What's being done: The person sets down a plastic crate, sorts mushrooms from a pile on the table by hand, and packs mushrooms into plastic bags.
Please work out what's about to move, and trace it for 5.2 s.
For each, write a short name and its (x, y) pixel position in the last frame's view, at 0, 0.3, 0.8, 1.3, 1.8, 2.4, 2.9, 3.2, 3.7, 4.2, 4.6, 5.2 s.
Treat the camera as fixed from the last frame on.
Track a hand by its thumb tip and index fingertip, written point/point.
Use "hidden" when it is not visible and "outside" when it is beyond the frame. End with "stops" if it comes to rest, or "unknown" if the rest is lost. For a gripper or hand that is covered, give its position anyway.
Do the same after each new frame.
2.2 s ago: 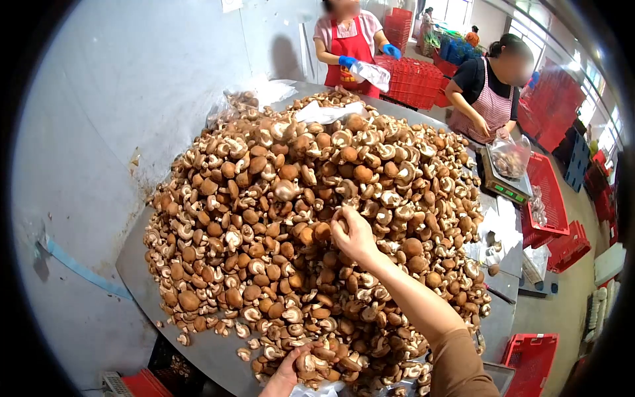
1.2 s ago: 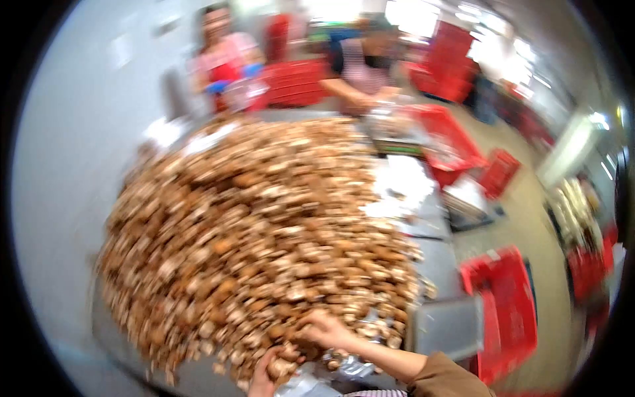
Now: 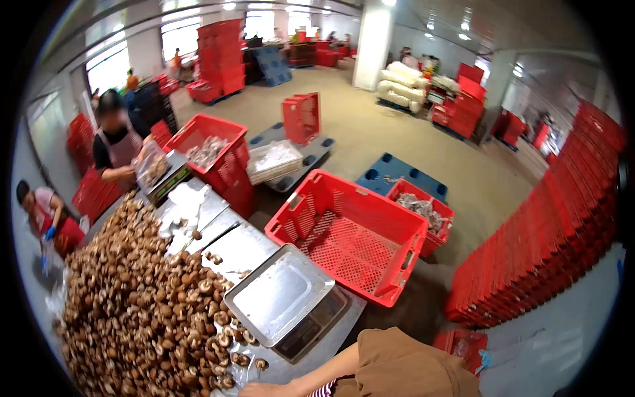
stack of plastic bags: outside outside outside outside outside outside outside outside outside outside (233, 386) (226, 374)
left hand: (234, 373)/(250, 363) outside outside outside outside outside outside outside outside outside outside/(243, 396) outside
right hand: outside outside outside outside outside outside outside outside outside outside/(247, 396) (232, 374)/(228, 370) (238, 386)/(232, 380)

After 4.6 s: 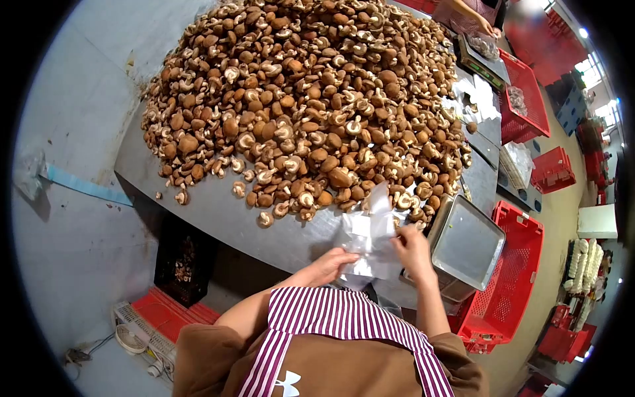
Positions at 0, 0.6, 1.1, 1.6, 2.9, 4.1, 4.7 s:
stack of plastic bags: (369, 238) (388, 231) (393, 231) (388, 241) stops
clear plastic bag: hidden hidden hidden hidden hidden (334, 242) (355, 194)
brown mushroom: hidden (282, 209) (284, 204) (296, 216) hidden hidden hidden
left hand: (357, 255)/(362, 255) (310, 242)/(310, 242) (278, 201)/(280, 201) (284, 205)/(298, 204) (351, 241)/(339, 223) (312, 232)/(317, 236) (318, 233)/(317, 236)
right hand: (396, 239)/(398, 234) (373, 245)/(377, 236) (370, 242)/(372, 234) (370, 244)/(371, 236) (369, 238)/(372, 234) (369, 248)/(375, 242) (355, 239)/(360, 237)

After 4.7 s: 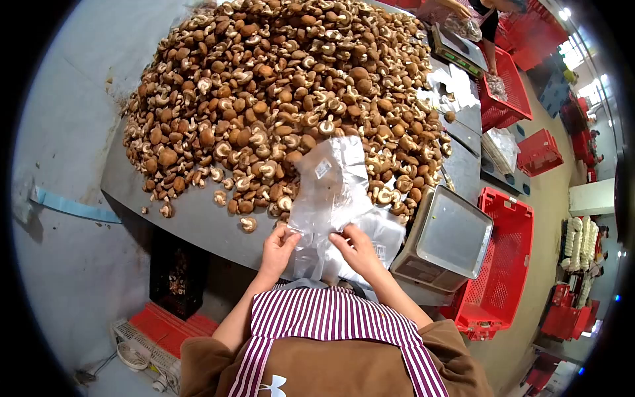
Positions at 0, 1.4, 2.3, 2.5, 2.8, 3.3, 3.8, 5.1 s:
clear plastic bag: (330, 194) (309, 218) (266, 210) (288, 225) (305, 238) (307, 236) (309, 235) (268, 259)
small mushroom: hidden hidden hidden hidden hidden (233, 161) (168, 249) hidden
left hand: (297, 235)/(296, 238) (296, 258)/(285, 226) (227, 235)/(223, 236) (241, 206)/(241, 206) (243, 166)/(235, 159) (243, 163)/(238, 156) (162, 247)/(161, 247) (219, 269)/(228, 263)
right hand: (334, 238)/(339, 236) (298, 247)/(306, 248) (324, 224)/(320, 217) (335, 238)/(325, 229) (336, 268)/(327, 262) (333, 267)/(326, 262) (332, 264)/(324, 259) (309, 238)/(299, 241)

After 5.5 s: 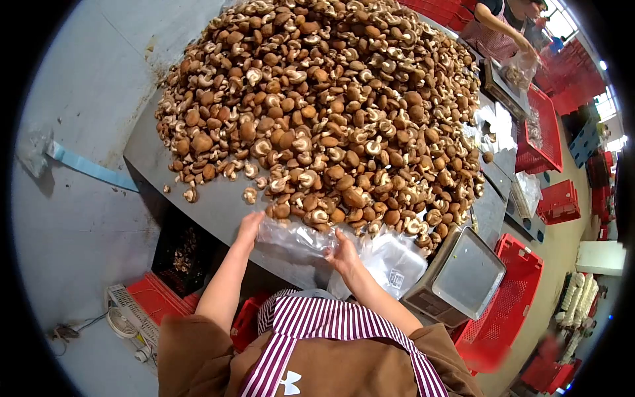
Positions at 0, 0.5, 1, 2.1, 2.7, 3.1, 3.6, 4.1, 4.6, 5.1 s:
clear plastic bag: (296, 241) (312, 247) (309, 249) (301, 249) (295, 219) (338, 221) (342, 216) (340, 239) (333, 229) (338, 231)
scoop of brown mushrooms: hidden hidden hidden hidden (316, 204) (337, 203) (346, 196) (340, 228) (334, 221) (338, 219)
left hand: (260, 213)/(265, 219) (298, 216)/(300, 203) (290, 203)/(293, 202) (262, 231)/(268, 237) (257, 174)/(264, 181) (303, 179)/(304, 181) (326, 167)/(324, 176) (340, 218)/(338, 203) (299, 207)/(303, 203) (329, 191)/(330, 187)
right hand: (339, 228)/(329, 232) (339, 235)/(336, 236) (339, 236)/(336, 237) (338, 239)/(335, 238) (339, 218)/(328, 222) (393, 200)/(377, 204) (373, 193)/(369, 192) (353, 212)/(350, 202) (368, 212)/(371, 202) (352, 202)/(361, 181)

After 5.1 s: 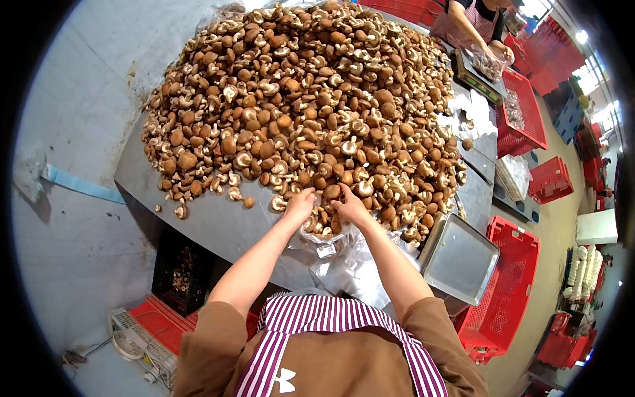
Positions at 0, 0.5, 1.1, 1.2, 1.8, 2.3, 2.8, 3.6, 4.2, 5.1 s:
clear plastic bag: (323, 232) (323, 251) (314, 263) (314, 264) (314, 264) (315, 264) (316, 268) (402, 210) (471, 198) (478, 203)
scoop of brown mushrooms: (322, 220) (323, 241) (317, 260) (316, 260) (313, 262) (314, 263) (315, 266) (389, 201) (465, 199) (474, 204)
left hand: (310, 194)/(312, 191) (310, 231)/(320, 224) (271, 264)/(280, 252) (270, 263)/(277, 252) (269, 263)/(278, 258) (282, 247)/(287, 242) (284, 265)/(294, 258) (301, 264)/(307, 250) (312, 267)/(313, 257) (335, 258)/(330, 254)
right hand: (333, 202)/(340, 182) (338, 235)/(328, 218) (355, 266)/(349, 250) (360, 263)/(357, 247) (364, 255)/(361, 252) (352, 249)/(355, 243) (347, 249)/(343, 242) (456, 212)/(453, 205) (478, 202)/(483, 197) (358, 264)/(356, 261)

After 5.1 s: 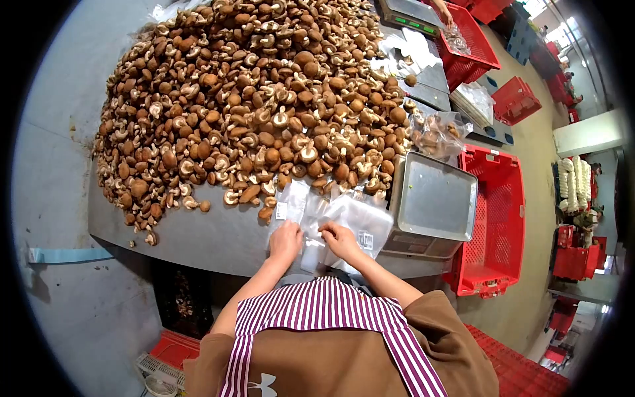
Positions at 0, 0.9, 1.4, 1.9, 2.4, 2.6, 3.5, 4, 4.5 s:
clear plastic bag: (289, 213) (297, 209) (310, 210) (312, 209) (294, 225) (288, 224) (285, 239) (279, 253) (283, 248)
left hand: (301, 234)/(295, 231) (286, 246)/(282, 246) (298, 239)/(293, 236) (297, 243)/(294, 237) (252, 245)/(249, 248) (274, 246)/(260, 224) (235, 251)/(237, 253) (235, 227)/(233, 223) (251, 179)/(252, 175)
right hand: (325, 233)/(323, 230) (290, 240)/(291, 235) (298, 233)/(302, 235) (297, 232)/(306, 238) (332, 213)/(342, 222) (311, 232)/(323, 234) (336, 210)/(329, 214) (317, 223)/(307, 225) (319, 224)/(309, 228)

